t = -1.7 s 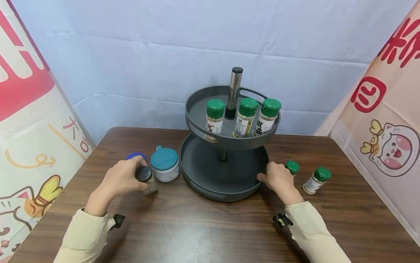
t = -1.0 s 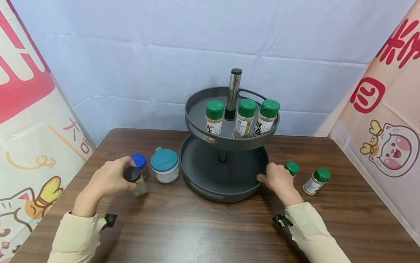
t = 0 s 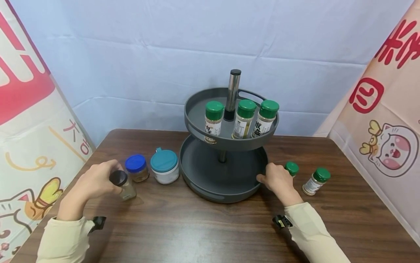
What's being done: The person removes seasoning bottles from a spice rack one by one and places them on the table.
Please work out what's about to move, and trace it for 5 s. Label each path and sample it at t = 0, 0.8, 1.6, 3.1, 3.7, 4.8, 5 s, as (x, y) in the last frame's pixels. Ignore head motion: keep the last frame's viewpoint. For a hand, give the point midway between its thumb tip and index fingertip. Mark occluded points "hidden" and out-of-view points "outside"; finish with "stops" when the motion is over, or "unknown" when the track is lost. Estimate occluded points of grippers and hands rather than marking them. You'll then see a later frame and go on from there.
black-lidded square spice jar: (123, 186) (122, 187) (121, 187) (113, 179) stops
left hand: (127, 182) (125, 184) (129, 180) (161, 154) (181, 140) (211, 120) (212, 117)

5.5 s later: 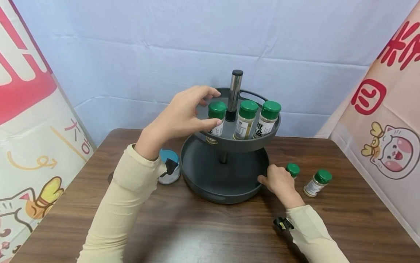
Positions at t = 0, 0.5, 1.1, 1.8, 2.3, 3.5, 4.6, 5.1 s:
green-capped spice bottle with white label: (216, 121) (217, 121) (217, 121) (218, 109) (212, 112) (179, 147) (153, 170) (150, 176)
left hand: (225, 110) (230, 113) (231, 111) (232, 96) (225, 97) (194, 141) (163, 164) (157, 171)

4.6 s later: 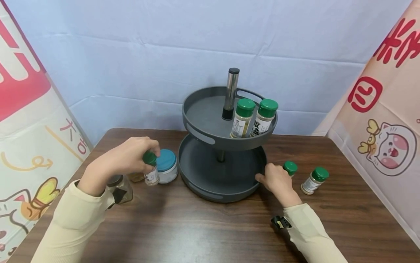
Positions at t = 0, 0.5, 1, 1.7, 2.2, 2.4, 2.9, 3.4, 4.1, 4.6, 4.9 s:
green-capped spice bottle with white label: (150, 169) (147, 176) (145, 181) (147, 187) (147, 187) (146, 187) (146, 188) (146, 188) (139, 184) stops
left hand: (160, 164) (154, 171) (150, 176) (151, 183) (152, 184) (152, 183) (152, 184) (153, 181) (155, 178) (163, 174) (170, 173)
right hand: (268, 177) (268, 177) (268, 178) (268, 178) (267, 178) (267, 178) (267, 178) (267, 178) (265, 168) (266, 169) (269, 164)

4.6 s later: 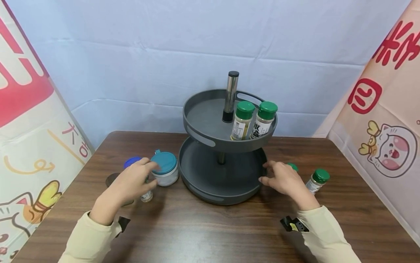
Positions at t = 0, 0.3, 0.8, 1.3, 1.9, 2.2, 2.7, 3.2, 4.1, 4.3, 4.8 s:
left hand: (164, 177) (171, 175) (180, 177) (184, 176) (189, 175) (189, 177) (190, 175) (190, 171) (193, 177) stops
right hand: (267, 171) (269, 166) (277, 159) (286, 148) (290, 133) (287, 124) (280, 114) (271, 112) stops

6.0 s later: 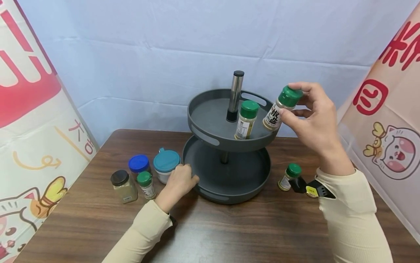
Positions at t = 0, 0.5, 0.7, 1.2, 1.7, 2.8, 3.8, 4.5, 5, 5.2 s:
green-capped spice bottle with bold black lettering: (282, 108) (285, 109) (287, 110) (303, 117) (313, 132) (316, 162) (311, 182) (304, 185) stops
right hand: (289, 98) (292, 98) (294, 99) (311, 106) (320, 121) (321, 154) (313, 174) (309, 177) stops

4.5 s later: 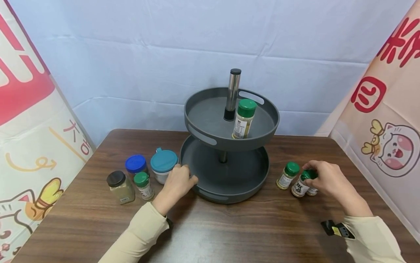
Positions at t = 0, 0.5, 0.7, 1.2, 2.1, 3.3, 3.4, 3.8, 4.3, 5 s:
right hand: (308, 176) (306, 176) (307, 176) (307, 175) (305, 173) (302, 159) (301, 156) (295, 143) (284, 133) (270, 118)

